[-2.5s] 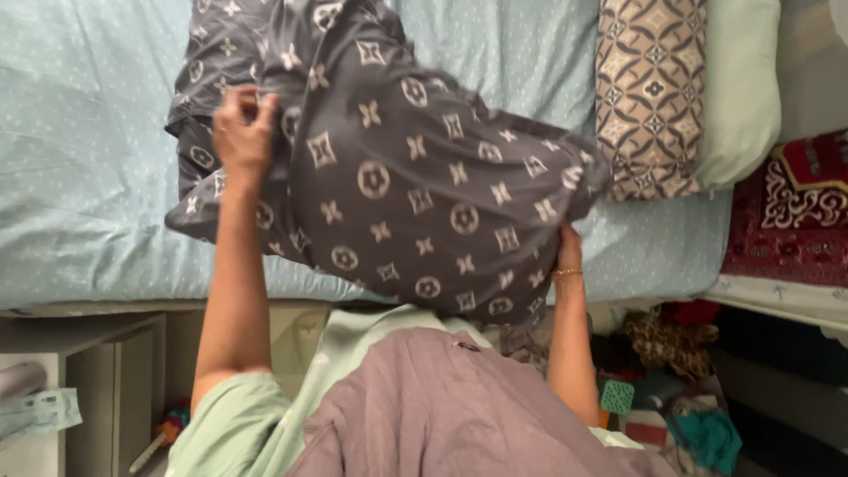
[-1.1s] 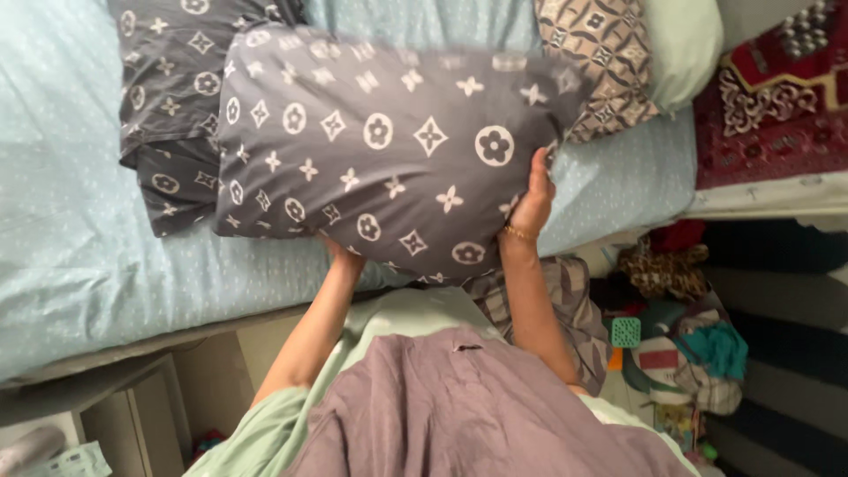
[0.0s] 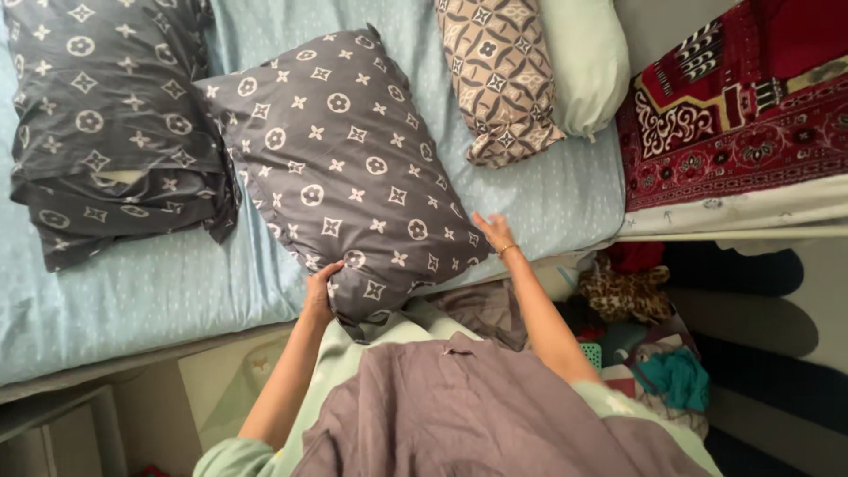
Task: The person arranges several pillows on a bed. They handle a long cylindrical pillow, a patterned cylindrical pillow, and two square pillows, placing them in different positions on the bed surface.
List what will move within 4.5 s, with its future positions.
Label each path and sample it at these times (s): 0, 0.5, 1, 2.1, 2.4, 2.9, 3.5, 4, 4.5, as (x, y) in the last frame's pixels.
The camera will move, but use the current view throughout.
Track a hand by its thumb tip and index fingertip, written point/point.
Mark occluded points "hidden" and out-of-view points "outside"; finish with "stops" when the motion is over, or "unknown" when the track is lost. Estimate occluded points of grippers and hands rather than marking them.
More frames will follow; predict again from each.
gray monogram-patterned square pillow: (344, 172) (361, 179) (392, 78) outside (576, 16) outside stops
gray monogram-patterned square pillow: (117, 117) (117, 117) (117, 117) (117, 117) (117, 117) (117, 117) (117, 117) (199, 103) (185, 52)
left hand: (340, 262)/(350, 264) (310, 228)/(326, 223) (282, 112)/(288, 102) (513, 72)/(499, 64) (501, 98)/(498, 91) (475, 164)/(470, 159) (301, 175)/(284, 193) (247, 145)/(246, 157) (259, 108)/(249, 102)
right hand: (476, 216)/(485, 215) (479, 191)/(467, 197) (588, 66)/(567, 68) (614, 37)/(609, 52) (622, 48)/(648, 59) (506, 120)/(506, 102) (433, 167)/(431, 134) (377, 217)/(378, 191) (277, 122)/(277, 65)

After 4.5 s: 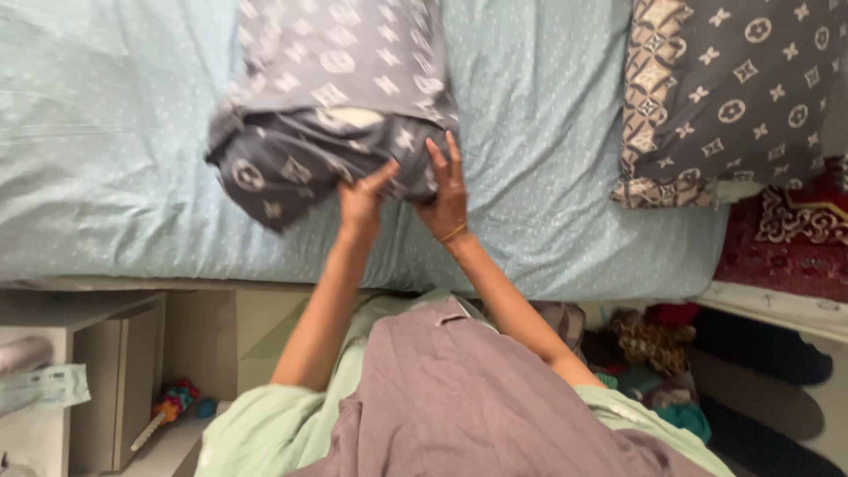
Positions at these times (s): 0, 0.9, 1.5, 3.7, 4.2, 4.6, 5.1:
gray monogram-patterned square pillow: (338, 95) (422, 202) (431, 202) (427, 183) (483, 181) (443, 227) (446, 243)
left hand: (392, 170)/(379, 153) (424, 253)/(422, 248) (400, 246)/(400, 254) (390, 266)/(382, 248) (381, 172)/(371, 167) (385, 207)/(375, 204) (342, 221)/(340, 231)
right hand: (407, 191)/(432, 142) (556, 280)/(532, 256) (422, 292)/(426, 263) (540, 271)/(549, 259) (634, 214)/(633, 202) (490, 287)/(490, 264) (384, 276)/(374, 253)

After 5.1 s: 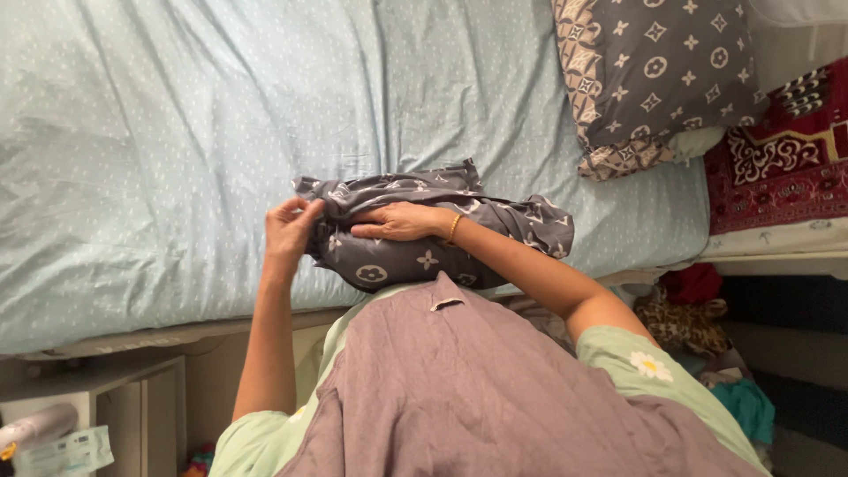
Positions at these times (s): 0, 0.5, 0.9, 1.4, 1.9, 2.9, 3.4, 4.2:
gray monogram-patterned square pillow: (427, 232) (418, 223) (419, 228) (421, 227) (413, 206) (429, 241) (431, 233) (431, 200)
left hand: (318, 201)/(318, 212) (330, 255)/(322, 250) (418, 248)/(419, 208) (478, 194)/(477, 189) (521, 209)/(527, 201) (324, 233)/(324, 233) (325, 262)/(345, 238) (340, 182)/(347, 168)
right hand: (359, 233)/(350, 224) (366, 209)/(360, 204) (432, 253)/(433, 236) (544, 236)/(543, 220) (471, 207)/(478, 190) (534, 264)/(524, 256) (534, 270)/(542, 258) (423, 193)/(440, 168)

